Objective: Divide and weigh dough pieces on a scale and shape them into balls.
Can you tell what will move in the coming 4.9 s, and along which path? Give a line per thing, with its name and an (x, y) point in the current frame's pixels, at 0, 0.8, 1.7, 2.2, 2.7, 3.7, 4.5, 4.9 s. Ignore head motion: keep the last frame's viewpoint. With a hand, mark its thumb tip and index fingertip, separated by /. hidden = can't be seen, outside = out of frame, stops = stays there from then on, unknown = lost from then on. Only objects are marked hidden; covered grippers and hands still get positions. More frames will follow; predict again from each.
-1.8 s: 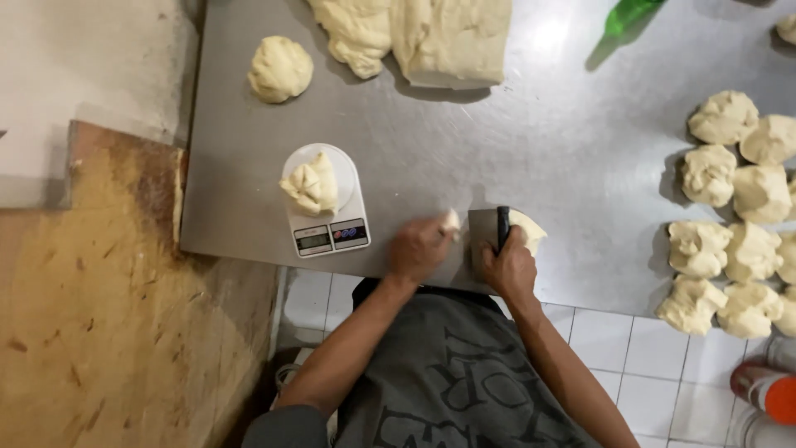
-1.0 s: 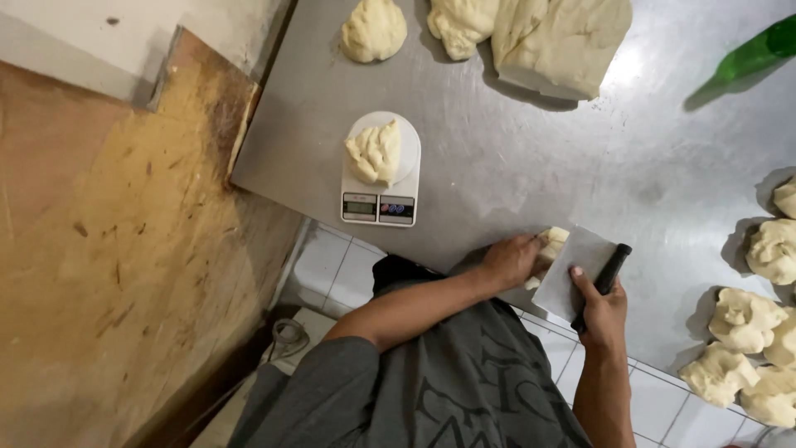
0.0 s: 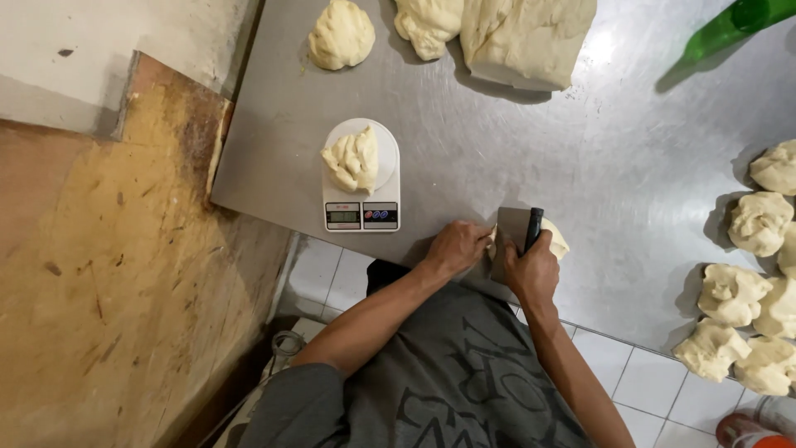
lumpy dough portion: (352, 159) (352, 159) (348, 153) (357, 151) (378, 148) outside outside outside
pale dough portion: (552, 240) (552, 240) (552, 240) (552, 240) (552, 240) (552, 240) (583, 285) (588, 269)
metal dough scraper with black handle: (517, 240) (526, 242) (516, 252) (455, 210) (478, 217) (516, 244) stops
left hand: (489, 239)/(487, 235) (471, 226)/(475, 206) (407, 205)/(400, 162) (388, 178)/(369, 137) (367, 167)/(367, 147) outside (674, 311)/(656, 285) (639, 178)/(625, 147)
right hand: (509, 244)/(537, 240) (518, 241)/(525, 234) (511, 253)/(520, 241) (459, 232)/(481, 221) (484, 248)/(514, 220) outside outside (708, 204)/(724, 160)

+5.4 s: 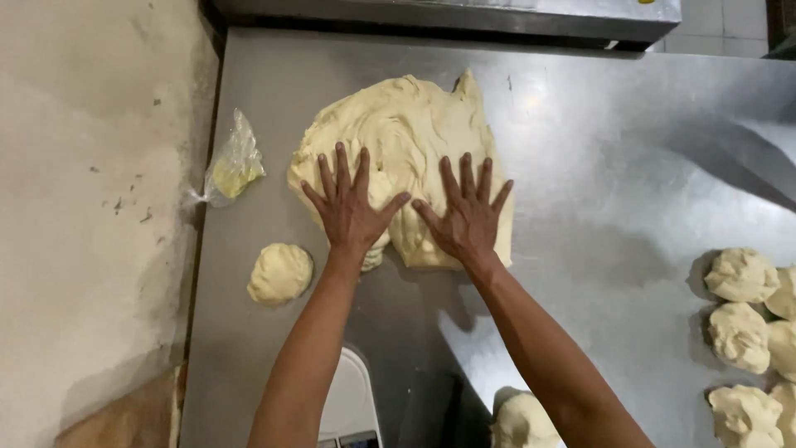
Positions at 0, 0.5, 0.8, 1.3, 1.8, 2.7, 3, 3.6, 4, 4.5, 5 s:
pale dough portion: (525, 423) (525, 423) (525, 423) (525, 423) (525, 423) (525, 423) (525, 423) (525, 423) (525, 423) (525, 423) (511, 442)
large mass of dough: (400, 164) (410, 159) (403, 151) (400, 157) (406, 184) (400, 171) (403, 162) (397, 165) (396, 170) (408, 195) (417, 251)
left hand: (408, 197)/(362, 151) (397, 224)/(364, 168) (411, 222)/(380, 178) (440, 114)/(410, 70) (408, 96)/(379, 63) (315, 157)/(289, 128) (318, 167)/(292, 149) (378, 216)/(325, 210) (319, 156)/(282, 141) (331, 180)/(302, 159) outside/(523, 445)
right hand: (417, 203)/(448, 158) (434, 207)/(459, 157) (409, 224)/(427, 178) (416, 112)/(425, 69) (443, 83)/(460, 69) (333, 204)/(331, 166) (375, 225)/(365, 195) (425, 254)/(439, 203) (431, 262)/(440, 208) (505, 318)/(516, 288) (541, 438)/(547, 421)

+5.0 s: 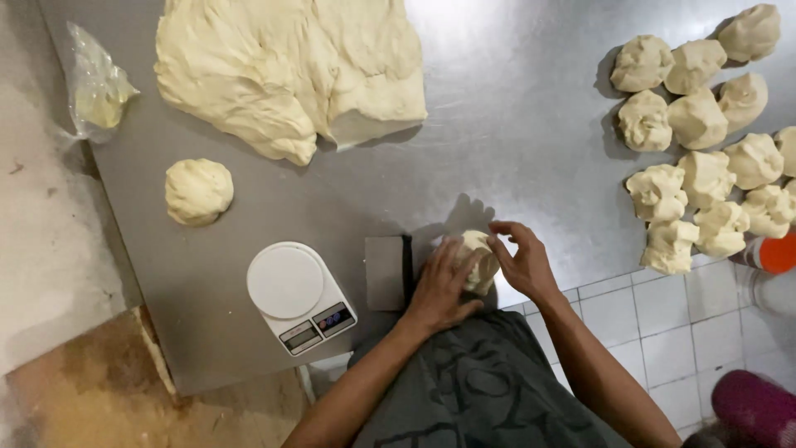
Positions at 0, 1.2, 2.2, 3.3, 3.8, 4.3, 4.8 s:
pale dough portion: (474, 261) (469, 252) (441, 274) (292, 294) (290, 299) stops
metal dough scraper with black handle: (389, 273) (560, 215) (502, 272) (458, 280) (466, 280) (467, 277) (482, 257)
tiny dough scrap: hidden hidden hidden hidden (431, 304) (434, 328) (430, 339)
left hand: (476, 294)/(474, 248) (466, 248)/(507, 238) (465, 305)/(465, 269) (353, 313)/(285, 290) (441, 296)/(428, 269) (439, 307)/(423, 281) (342, 305)/(308, 292)
right hand: (489, 238)/(492, 224) (565, 207)/(556, 199) (501, 279)/(518, 249) (454, 268)/(459, 254) (462, 268)/(461, 260) (462, 264)/(468, 251) (483, 256)/(502, 227)

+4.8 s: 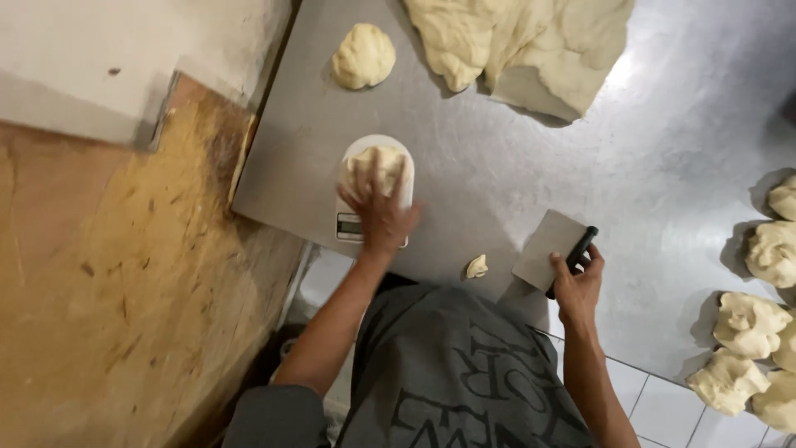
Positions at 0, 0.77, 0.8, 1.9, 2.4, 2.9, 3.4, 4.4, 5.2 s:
pale dough portion: (376, 172) (477, 193) (479, 196) (519, 211) (517, 219) (566, 250) (535, 244) outside outside
metal dough scraper with black handle: (555, 253) (555, 230) stops
small round dough ball: (363, 56) (363, 56) (363, 56) (363, 56) (363, 56) (363, 56) (363, 56) (363, 56) (377, 29)
left hand: (419, 202)/(410, 164) (466, 169)/(481, 173) (470, 172)/(487, 177) (517, 195)/(513, 201) (525, 238)/(510, 214) (570, 296)/(557, 208) (557, 260)/(542, 232) (681, 79)/(665, 33) (401, 36)/outside
right hand: (554, 254)/(586, 246) (492, 181)/(495, 158) (496, 179)/(497, 163) (542, 194)/(537, 195) (573, 234)/(562, 199) (605, 254)/(619, 218) (572, 223)/(552, 215) outside (722, 28)/(751, 15)

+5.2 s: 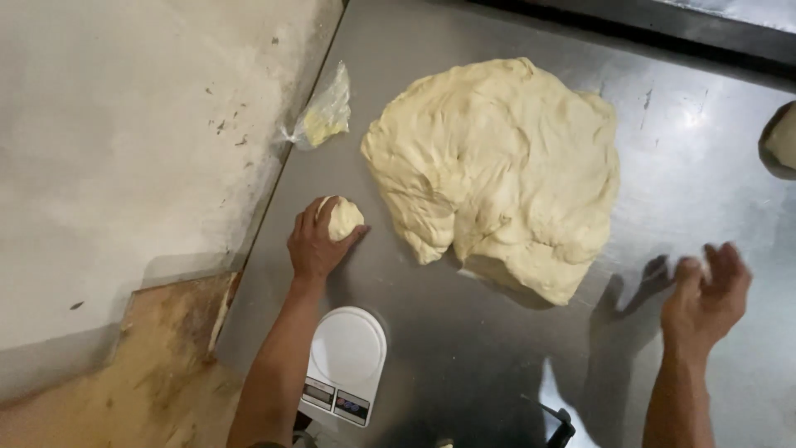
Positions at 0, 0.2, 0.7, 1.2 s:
small round dough ball: (340, 219) (333, 217) (342, 197) (292, 196)
left hand: (363, 225)/(333, 194) (347, 214)/(321, 197) (364, 217)/(353, 189) (307, 179)/(295, 180)
right hand: (690, 258)/(722, 246) (577, 303)/(584, 291) (508, 314)/(508, 301) (668, 387)/(680, 386)

